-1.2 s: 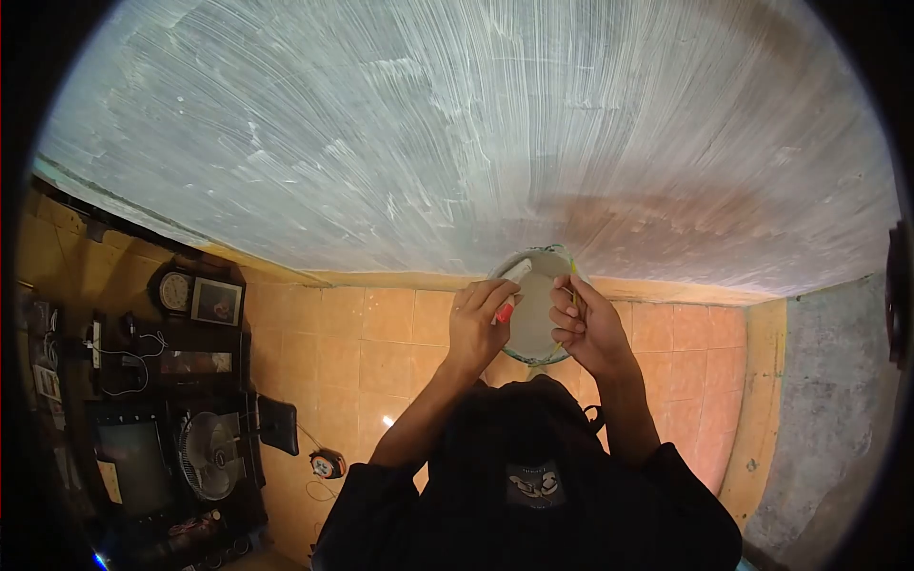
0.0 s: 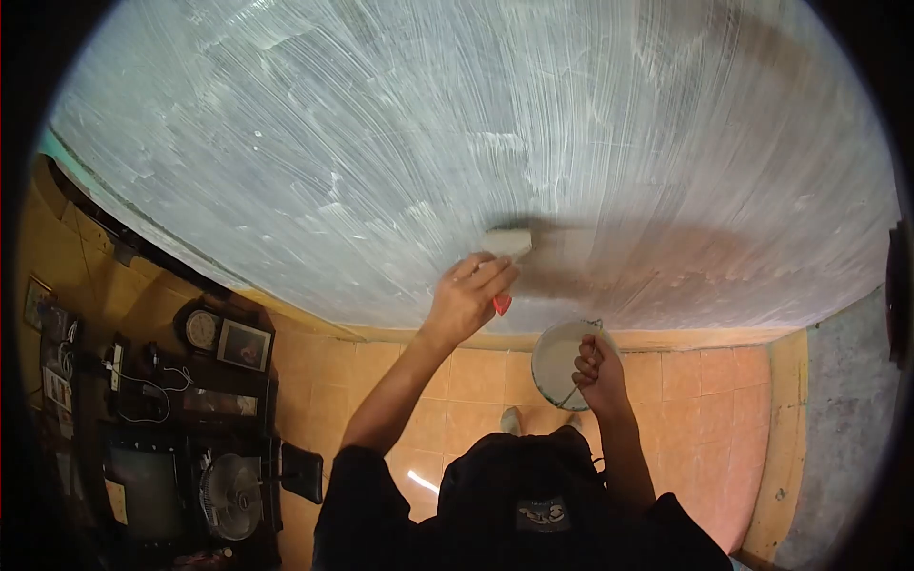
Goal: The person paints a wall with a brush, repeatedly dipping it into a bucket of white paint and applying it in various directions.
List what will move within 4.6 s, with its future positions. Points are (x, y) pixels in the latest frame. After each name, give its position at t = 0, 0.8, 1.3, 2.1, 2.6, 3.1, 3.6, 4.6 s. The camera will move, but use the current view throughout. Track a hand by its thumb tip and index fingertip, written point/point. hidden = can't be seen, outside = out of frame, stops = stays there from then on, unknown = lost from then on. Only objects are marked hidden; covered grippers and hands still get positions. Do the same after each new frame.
paintbrush with red-tipped handle: (506, 258) (489, 148) (523, 308) (484, 16) (536, 294) (512, 294) (468, 206) (519, 311)
small paint bucket with wire handle: (573, 365) (580, 361) (595, 364) (600, 371) (609, 373) (602, 381) (601, 381) (626, 383)
left hand: (497, 290)/(515, 272) (492, 197)/(508, 178) (521, 342)/(532, 325) (493, 75)/(518, 41) (537, 329)/(549, 312) (513, 317)/(521, 301) (478, 251)/(487, 232) (518, 333)/(526, 317)
right hand: (595, 336)/(586, 340) (606, 331)/(596, 337) (613, 332)/(607, 337) (614, 341)/(608, 348) (628, 345)/(621, 350) (623, 353)/(617, 359) (621, 356)/(616, 361) (643, 361)/(637, 371)

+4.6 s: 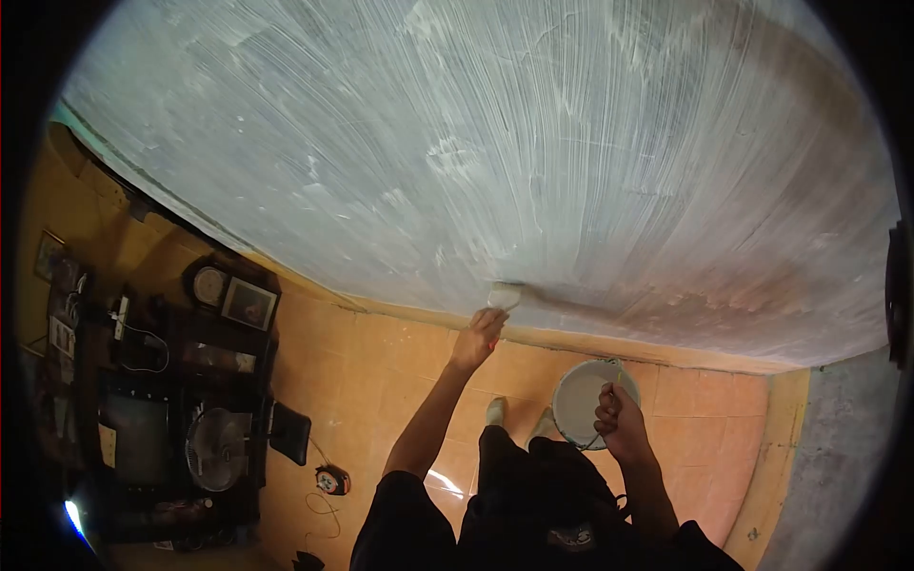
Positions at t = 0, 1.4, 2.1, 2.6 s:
paintbrush with red-tipped handle: (500, 308) (457, 246) hidden (458, 252)
small paint bucket with wire handle: (593, 404) (505, 390) (544, 391) (541, 393)
left hand: (496, 330)/(505, 315) (455, 286)/(466, 264) unknown
right hand: (615, 384)/(607, 394) (531, 367)/(523, 373) (565, 365)/(557, 372) (565, 366)/(555, 372)

